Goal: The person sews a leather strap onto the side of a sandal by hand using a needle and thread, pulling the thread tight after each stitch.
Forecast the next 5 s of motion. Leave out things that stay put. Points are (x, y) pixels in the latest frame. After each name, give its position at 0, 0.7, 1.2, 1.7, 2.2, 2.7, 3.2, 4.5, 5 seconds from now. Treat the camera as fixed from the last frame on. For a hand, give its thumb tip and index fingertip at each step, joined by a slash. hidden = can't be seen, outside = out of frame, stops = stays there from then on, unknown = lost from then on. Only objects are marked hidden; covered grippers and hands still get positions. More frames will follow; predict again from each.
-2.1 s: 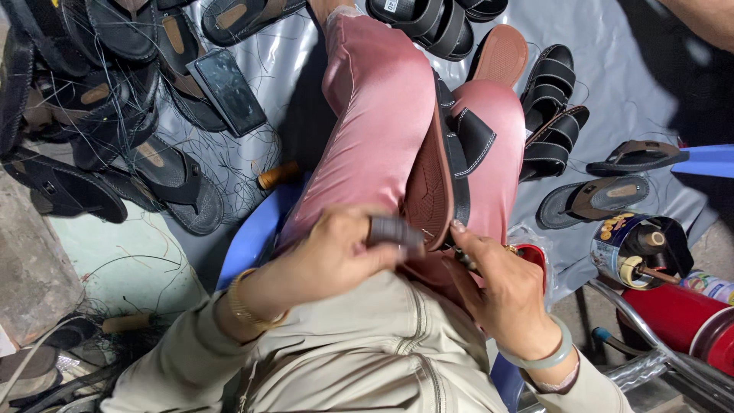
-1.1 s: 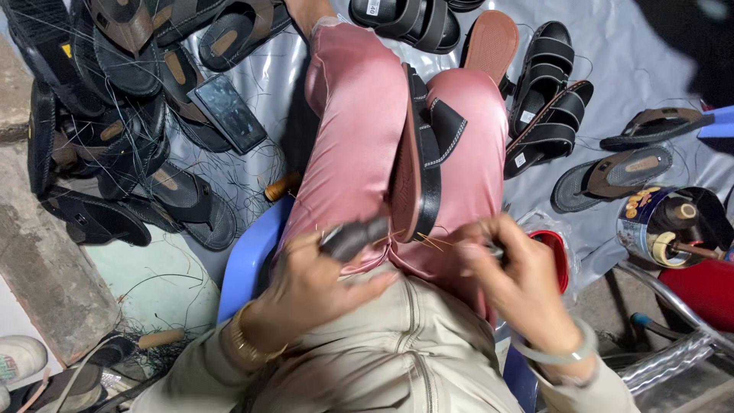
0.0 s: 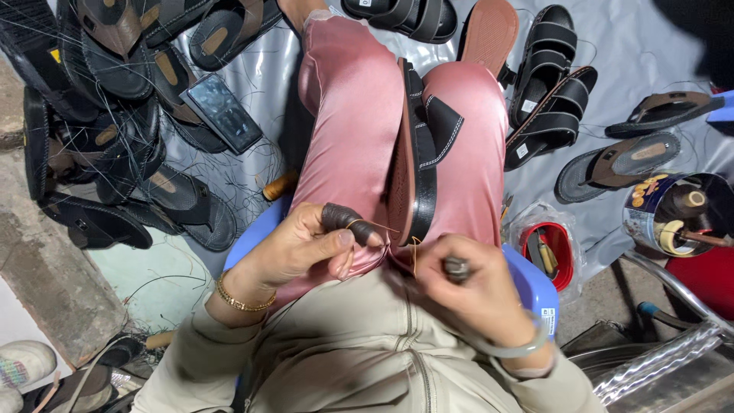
black strap sandal with brown sole: (420, 151) (414, 149) (414, 150) (413, 149) (408, 165) (414, 155) (404, 160) (419, 140) (422, 131)
sewing awl: (455, 270) (524, 259) (462, 248) (443, 240) (451, 265) (461, 293) (472, 323) (519, 296) (518, 271)
orange-brown sewing thread: (413, 245) (383, 209) (386, 223) (403, 227) (388, 259) (417, 247) (421, 255) (374, 210) (365, 197)
left hand: (353, 238)/(380, 240) (267, 36)/(298, 48) (400, 251)/(405, 174) (414, 253)/(420, 181) (370, 320)/(392, 293) (429, 269)/(415, 220) (393, 284)/(374, 271) (335, 98)/(340, 120) (245, 83)/(245, 83)
right hand: (426, 265)/(430, 273) (490, 253)/(494, 252) (468, 264)/(439, 232) (446, 260)/(444, 242) (437, 276)/(446, 258) (469, 275)/(448, 241) (485, 320)/(476, 329) (495, 304)/(494, 303) (498, 274)/(500, 244)

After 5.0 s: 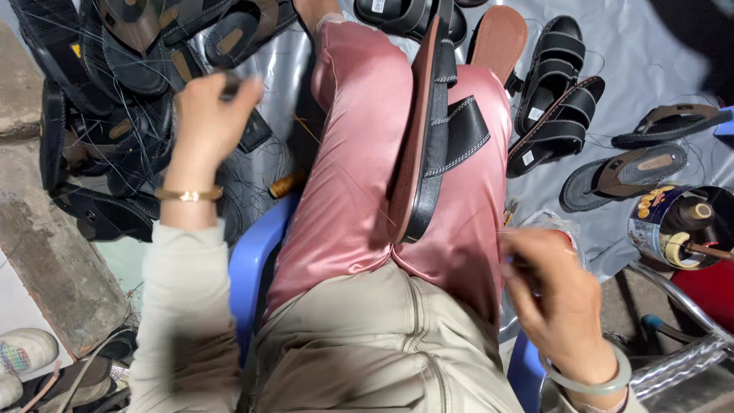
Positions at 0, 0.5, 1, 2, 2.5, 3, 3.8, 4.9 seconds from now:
sewing awl: (522, 266) (466, 252) (464, 256) (462, 253) (547, 270) (475, 252) (498, 281) (457, 260)
orange-brown sewing thread: (373, 189) (385, 224) (395, 227) (402, 234) (484, 247) (426, 246) (420, 274) (382, 233)
left hand: (262, 75)/(261, 76) (406, 254)/(413, 180) (385, 237)/(370, 195) (407, 255)/(391, 182) (432, 248)/(414, 222) (405, 256)/(392, 226) (377, 272)/(362, 263) (358, 193)/(358, 172)
right hand: (502, 268)/(504, 239) (459, 268)/(434, 236) (445, 262)/(457, 247) (459, 265)/(438, 228) (543, 281)/(535, 276) (437, 253)/(445, 238) (455, 287)/(457, 286) (454, 272)/(436, 236)

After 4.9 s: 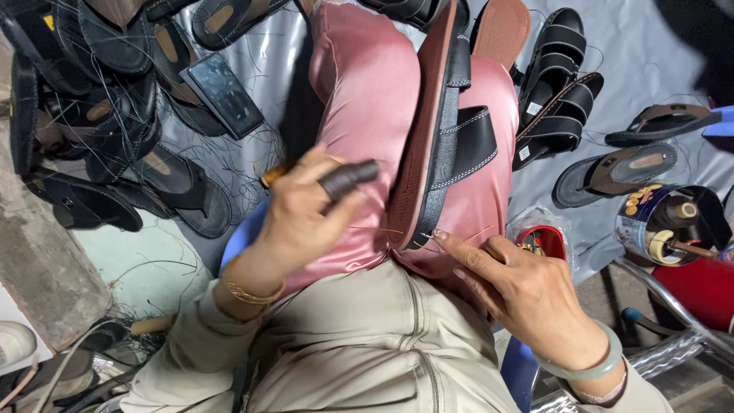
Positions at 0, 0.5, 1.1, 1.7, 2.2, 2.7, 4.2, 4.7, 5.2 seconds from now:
sewing awl: (464, 259) (445, 241) (457, 250) (470, 251) (482, 252) (515, 257) (479, 240) (457, 234) hidden
orange-brown sewing thread: (388, 231) (398, 224) (391, 247) (471, 250) (431, 245) (437, 259) (397, 221) (396, 223) (387, 242)
left hand: (364, 189)/(364, 166) (411, 260)/(426, 178) (384, 259)/(387, 247) (427, 254)/(403, 207) (403, 282)/(370, 246) (385, 277)/(381, 282) (385, 191)/(378, 123) (417, 249)/(426, 166) (368, 252)/(347, 252)
right hand: (460, 271)/(443, 234) (440, 261)/(441, 239) (444, 257)/(455, 239) (525, 290)/(495, 237) (460, 254)/(460, 242) (478, 263)/(479, 262) (465, 259)/(447, 225) (445, 256)/(435, 225) (420, 265)/(419, 247)

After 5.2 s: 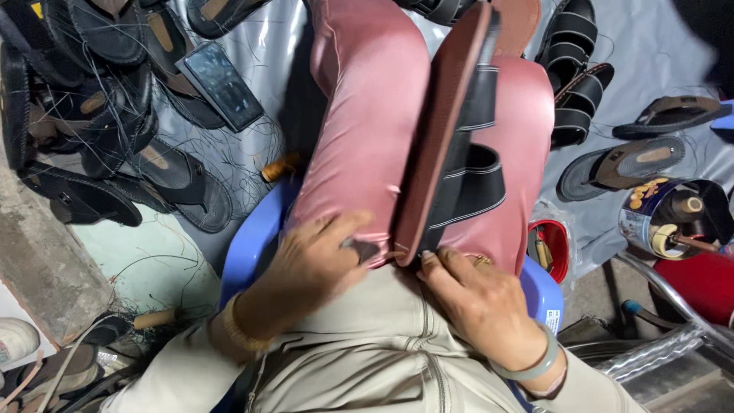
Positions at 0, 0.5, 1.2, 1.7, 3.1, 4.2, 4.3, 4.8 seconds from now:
sewing awl: hidden hidden hidden (482, 277) (468, 274) (450, 259) (442, 262) hidden
orange-brown sewing thread: (396, 252) (394, 257) (435, 267) (432, 263) (387, 225) (409, 255) (406, 252) (394, 239)
left hand: (376, 262)/(354, 263) (387, 272)/(375, 272) (399, 292)/(383, 299) (423, 263)/(397, 254) (279, 104)/(278, 103) (387, 272)/(370, 265) (395, 303)/(405, 290) (421, 267)/(381, 232)
right hand: (428, 274)/(427, 256) (428, 273)/(426, 243) (495, 302)/(479, 304) (436, 280)/(440, 280) (483, 274)/(475, 236) (445, 270)/(461, 262) (439, 267)/(456, 260) (431, 271)/(429, 226)

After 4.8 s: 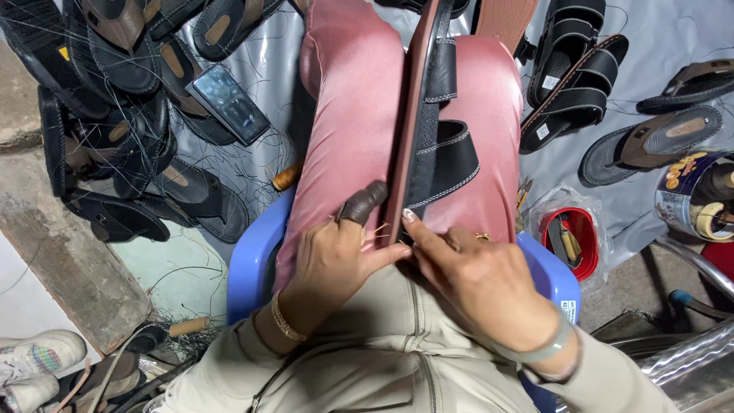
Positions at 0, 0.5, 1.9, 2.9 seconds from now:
black strap sandal with brown sole: (427, 124) (413, 131) (419, 131) (421, 126)
sewing awl: hidden hidden (475, 256) (485, 232)
orange-brown sewing thread: (378, 232) (393, 241) (416, 260) (412, 250)
left hand: (407, 259)/(364, 226) (377, 248)/(346, 195) (365, 270)/(354, 214) (366, 253)/(344, 282)
right hand: (415, 262)/(408, 216) (462, 312)/(465, 295) (435, 280)/(440, 252) (448, 243)/(450, 239)

